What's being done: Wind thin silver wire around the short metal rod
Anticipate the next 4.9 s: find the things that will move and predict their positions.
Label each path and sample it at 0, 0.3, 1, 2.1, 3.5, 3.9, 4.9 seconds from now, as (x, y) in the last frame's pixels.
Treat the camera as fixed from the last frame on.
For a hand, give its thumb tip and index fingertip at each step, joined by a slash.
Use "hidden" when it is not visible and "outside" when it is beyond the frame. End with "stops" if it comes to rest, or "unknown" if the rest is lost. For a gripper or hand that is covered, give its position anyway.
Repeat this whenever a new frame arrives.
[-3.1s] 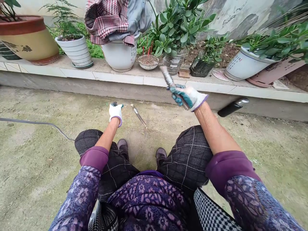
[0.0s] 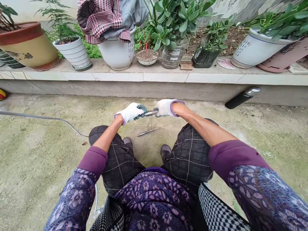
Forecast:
short metal rod with silver wire coil: (154, 112) (153, 96) (154, 111) (153, 111) (153, 94) (151, 118) (152, 120)
slim metal rod wire spool: (148, 132) (148, 130) (148, 132) (132, 134) (141, 133) (138, 129) (140, 129)
thin silver wire: (149, 121) (146, 100) (148, 121) hidden (145, 100) hidden hidden
left hand: (144, 114)/(146, 112) (145, 108)/(146, 108) (145, 115)/(146, 114) (144, 112)/(145, 111) (143, 109)/(145, 110) (141, 113)/(144, 113) (142, 113)/(143, 112)
right hand: (158, 116)/(158, 115) (156, 102)/(157, 102) (160, 115)/(160, 114) (158, 115)/(159, 114) (151, 103)/(151, 102) (158, 119)/(158, 118) (156, 125)/(157, 122)

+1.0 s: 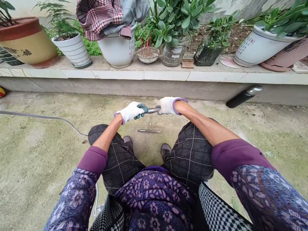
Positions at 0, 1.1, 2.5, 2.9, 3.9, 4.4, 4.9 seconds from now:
short metal rod with silver wire coil: (154, 110) (154, 109) (154, 92) (152, 116) (152, 118) (148, 97) (150, 116)
slim metal rod wire spool: (149, 131) (132, 132) (142, 131) (138, 128) (141, 128) (137, 129) (143, 129)
thin silver wire: (149, 120) hidden (146, 99) hidden hidden (144, 100) (144, 100)
right hand: (160, 113)/(161, 113) (159, 113)/(160, 112) (152, 101)/(151, 100) (158, 117)/(158, 116) (157, 123)/(157, 121) (150, 104)/(150, 102) (155, 121)/(156, 119)

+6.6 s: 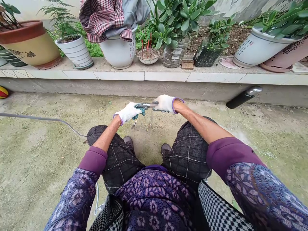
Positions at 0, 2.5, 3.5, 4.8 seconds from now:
short metal rod with silver wire coil: (151, 105) (149, 103) (150, 88) hidden
slim metal rod wire spool: (134, 124) (142, 122) (137, 114) hidden
thin silver wire: hidden (144, 104) (146, 86) hidden
left hand: (144, 112)/(147, 110) (144, 110)/(145, 109) (145, 101)/(143, 101) unknown
right hand: (154, 111)/(155, 110) (150, 108)/(154, 108) (145, 90)/(148, 93) unknown

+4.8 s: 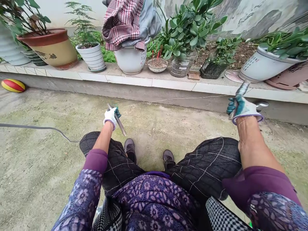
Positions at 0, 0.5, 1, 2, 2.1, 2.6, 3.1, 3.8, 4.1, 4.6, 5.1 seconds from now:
short metal rod with silver wire coil: hidden (181, 89) (154, 93) (153, 109) (152, 110) (152, 99) (151, 97) (149, 123) (151, 118) (152, 105) (161, 119)
slim metal rod wire spool: hidden (139, 120) (141, 120) (140, 122) (139, 122) (139, 122) (144, 129) (143, 132) (141, 133) (136, 133) (141, 132)
thin silver wire: hidden (161, 94) (151, 91) (155, 126) (155, 124) (154, 119) (146, 101) hidden hidden hidden hidden

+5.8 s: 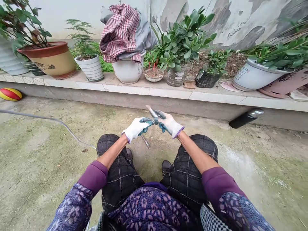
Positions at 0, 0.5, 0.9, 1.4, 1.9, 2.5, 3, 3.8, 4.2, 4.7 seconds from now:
short metal rod with silver wire coil: (155, 117) (155, 128) (156, 124) (156, 119) (158, 122) (154, 121) (156, 110) (159, 121) (153, 120) (153, 114)
slim metal rod wire spool: (146, 142) (142, 142) (140, 143) (147, 137) (142, 143) (147, 140) (145, 140) (141, 142) (152, 146) (150, 141)
thin silver wire: (153, 128) (153, 139) (153, 137) (154, 131) (152, 136) (153, 132) (151, 113) (150, 136) (152, 136) (153, 132)
right hand: (155, 119)/(154, 112) (157, 135)/(157, 131) unknown

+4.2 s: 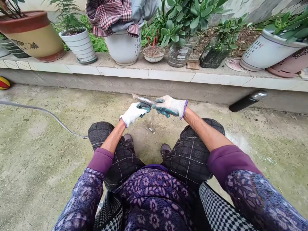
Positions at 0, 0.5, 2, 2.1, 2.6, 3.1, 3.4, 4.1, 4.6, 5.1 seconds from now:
short metal rod with silver wire coil: (152, 103) (152, 97) (148, 104) (144, 99) (142, 112) (132, 101) (140, 113) (143, 113) (136, 95) (144, 115)
slim metal rod wire spool: (151, 130) (149, 125) (156, 128) (152, 126) (151, 132) (148, 131) (142, 129) (155, 136) (155, 126) (150, 135)
thin silver wire: (151, 120) (152, 115) (153, 116) (147, 105) (152, 119) (150, 122) (150, 120) (153, 121) (144, 100) (152, 122)
left hand: (150, 111)/(148, 110) (152, 97)/(150, 93) (146, 112)/(146, 110) (144, 108)/(143, 106) (137, 112)/(137, 113) (131, 105)/(131, 105) (136, 115)/(136, 115) (140, 116)/(140, 116) (142, 102)/(143, 101) (141, 116)/(141, 116)
right hand: (150, 108)/(153, 108) (153, 92)/(154, 98) unknown

